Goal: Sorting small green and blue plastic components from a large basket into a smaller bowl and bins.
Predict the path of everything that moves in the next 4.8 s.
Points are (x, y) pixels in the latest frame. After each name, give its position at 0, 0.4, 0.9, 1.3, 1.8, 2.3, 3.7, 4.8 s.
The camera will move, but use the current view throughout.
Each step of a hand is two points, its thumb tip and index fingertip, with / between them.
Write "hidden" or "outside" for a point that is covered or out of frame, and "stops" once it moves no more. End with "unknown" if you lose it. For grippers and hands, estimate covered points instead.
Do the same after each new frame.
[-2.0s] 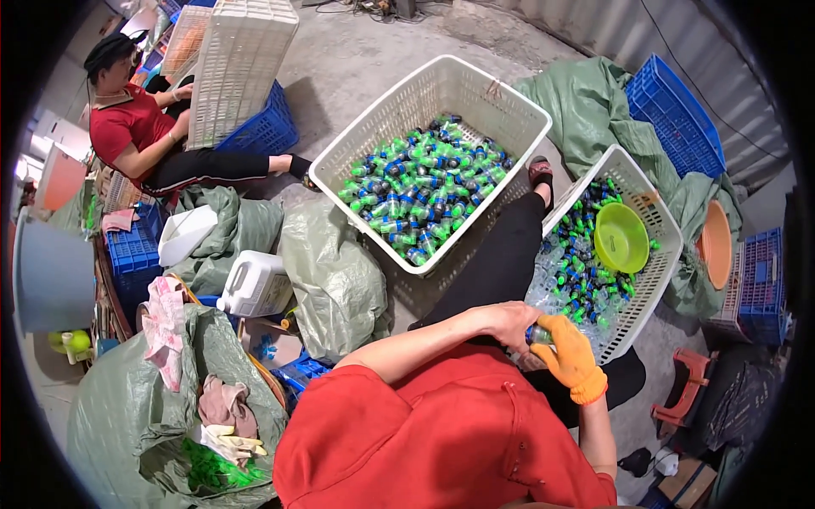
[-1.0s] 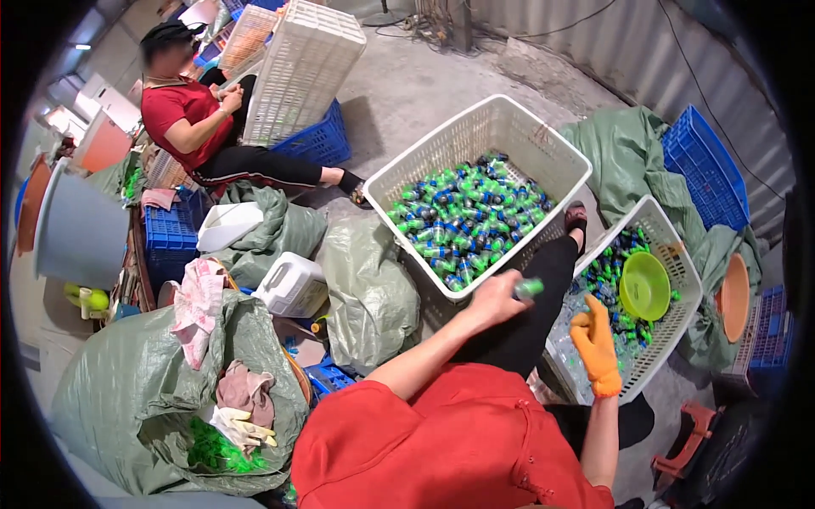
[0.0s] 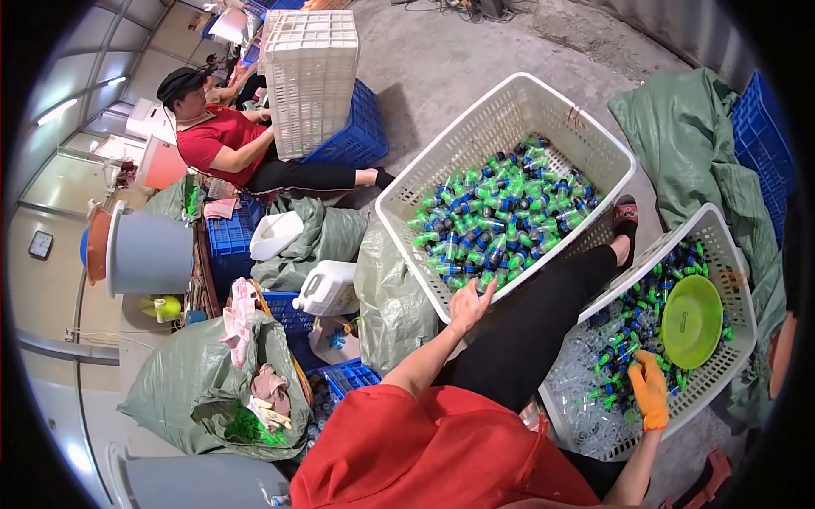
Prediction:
right hand: (634, 371)/(637, 357) (620, 382)/(626, 367) (612, 385)/(619, 371) (613, 385)/(619, 371) (612, 387)/(619, 372) stops

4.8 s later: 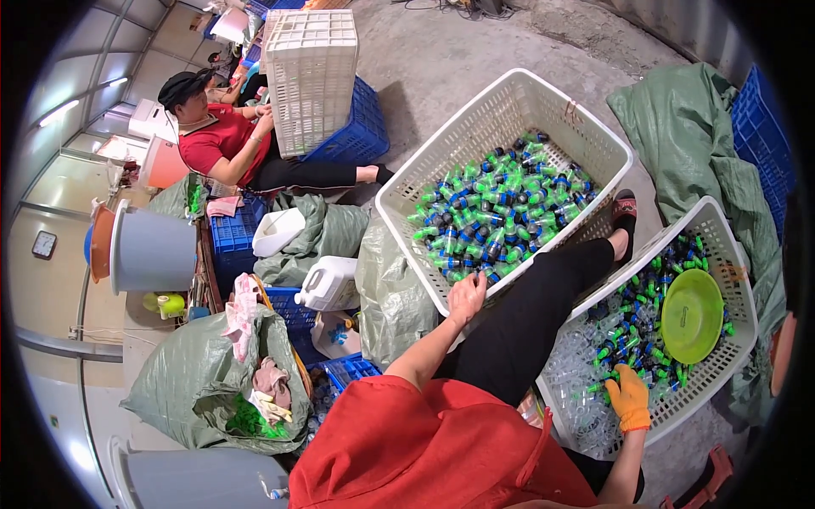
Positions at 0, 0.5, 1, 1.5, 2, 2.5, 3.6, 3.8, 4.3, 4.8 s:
green and blue plastic bottle toy: hidden hidden hidden hidden (625, 324) (568, 387) (538, 414) (534, 416) (610, 365) (641, 309)
clear plastic cap: hidden hidden hidden hidden (633, 352) (578, 415) (541, 422) (537, 424) (611, 370) (645, 306)
left hand: (483, 273)/(476, 287) (466, 262)/(457, 264) (463, 256)/(462, 258) (642, 297)/(641, 295) (626, 327)/(629, 313) (566, 376)/(572, 366) (528, 418)/(530, 404) (525, 414)/(535, 401) (608, 350)/(611, 348) (633, 327)/(642, 307)
right hand: (611, 384)/(619, 370) (591, 381)/(602, 374) (606, 372)/(616, 361) (628, 318)/(637, 305) (622, 360)/(639, 351) (568, 423)/(589, 409) (530, 428)/(547, 418) (526, 428)/(542, 419) (594, 382)/(610, 376) (609, 386)/(623, 377)

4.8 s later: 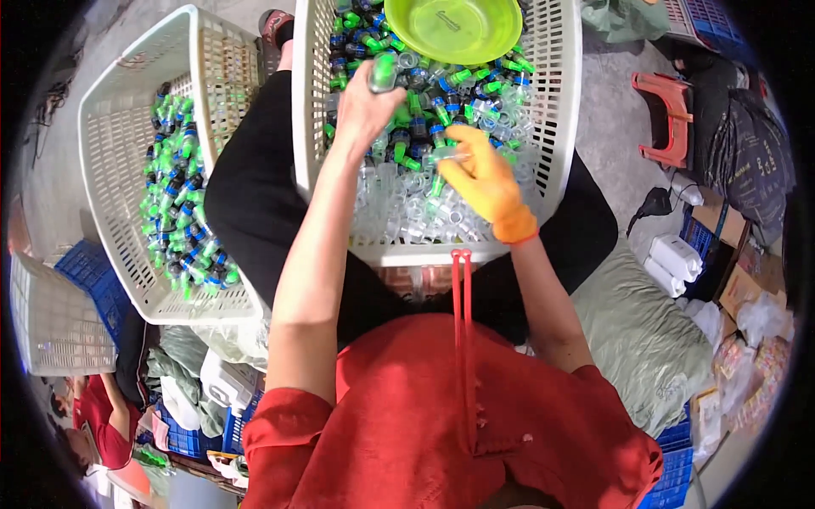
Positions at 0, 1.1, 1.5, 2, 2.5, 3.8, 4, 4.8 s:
green and blue plastic bottle toy: (383, 73) (376, 340) (185, 263) hidden hidden hidden hidden hidden
clear plastic cap: (385, 66) (376, 342) (186, 256) hidden hidden hidden hidden hidden
clear plastic cap: (444, 157) (421, 303) hidden hidden hidden hidden hidden hidden
green and blue plastic bottle toy: hidden hidden hidden (470, 160) (478, 202) hidden hidden (403, 240)
clear plastic cap: hidden hidden hidden hidden (527, 216) hidden hidden (405, 228)
left hand: (397, 96)/(384, 69) (405, 310)/(401, 302) (197, 249)/(161, 249) (461, 172)/(474, 143) (476, 221)/(478, 196) (432, 245)/(446, 216) (419, 149)/(426, 132) (435, 268)/(442, 247)
right hand: (447, 175)/(451, 149) (409, 315)/(400, 278) (493, 159)/(490, 131) (515, 221)/(517, 198) (522, 239)/(527, 209) (449, 279)/(448, 263) (484, 178)/(496, 153) (482, 288)/(481, 266)

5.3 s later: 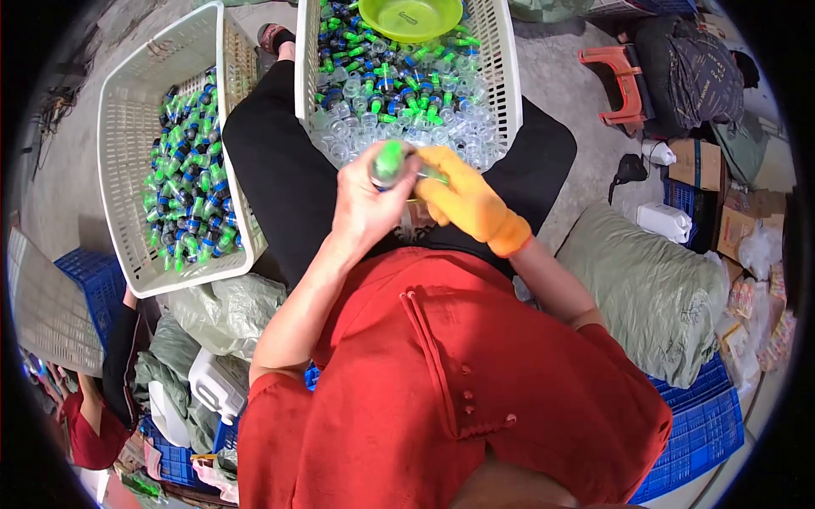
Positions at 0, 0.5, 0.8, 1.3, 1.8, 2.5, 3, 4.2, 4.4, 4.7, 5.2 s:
green and blue plastic bottle toy: (388, 165) (229, 170) hidden hidden hidden hidden hidden hidden hidden hidden hidden
clear plastic cap: (391, 155) (221, 169) hidden hidden hidden hidden hidden hidden hidden hidden hidden
green and blue plastic bottle toy: (424, 172) (281, 148) hidden hidden hidden hidden hidden hidden hidden hidden hidden
clear plastic cap: (434, 176) (300, 146) hidden hidden hidden hidden hidden hidden hidden hidden hidden
green and blue plastic bottle toy: hidden hidden hidden (413, 100) (432, 185) (452, 118) (440, 106) (375, 114) (355, 112) (381, 121) (399, 149)
clear plastic cap: hidden hidden hidden (461, 102) (445, 182) (462, 119) (449, 104) (377, 104) (352, 103) (378, 111) (399, 138)
green and blue plastic bottle toy: hidden hidden hidden hidden hidden hidden hidden hidden (390, 115) (418, 134) (438, 160)
clear plastic cap: hidden hidden hidden hidden hidden hidden hidden (403, 105) (405, 107) (430, 128) (452, 159)
left hand: (409, 167)/(408, 157) (268, 152)/(259, 142) (277, 103)/(261, 100) (410, 113)/(404, 101) (425, 200)/(420, 172) (436, 117)/(439, 102) (406, 110)/(404, 101) (390, 125)/(390, 116) (382, 123)/(384, 117) (405, 131)/(404, 131) (428, 158)/(425, 160)
right hand: (422, 201)/(421, 171) (387, 166)/(378, 129) (465, 140)/(458, 123) (467, 121)/(467, 101) (442, 191)/(443, 170) (467, 134)/(465, 117) (482, 121)/(477, 100) (424, 99)/(408, 83) (413, 119)/(394, 98) (435, 142)/(419, 117) (460, 182)/(449, 152)

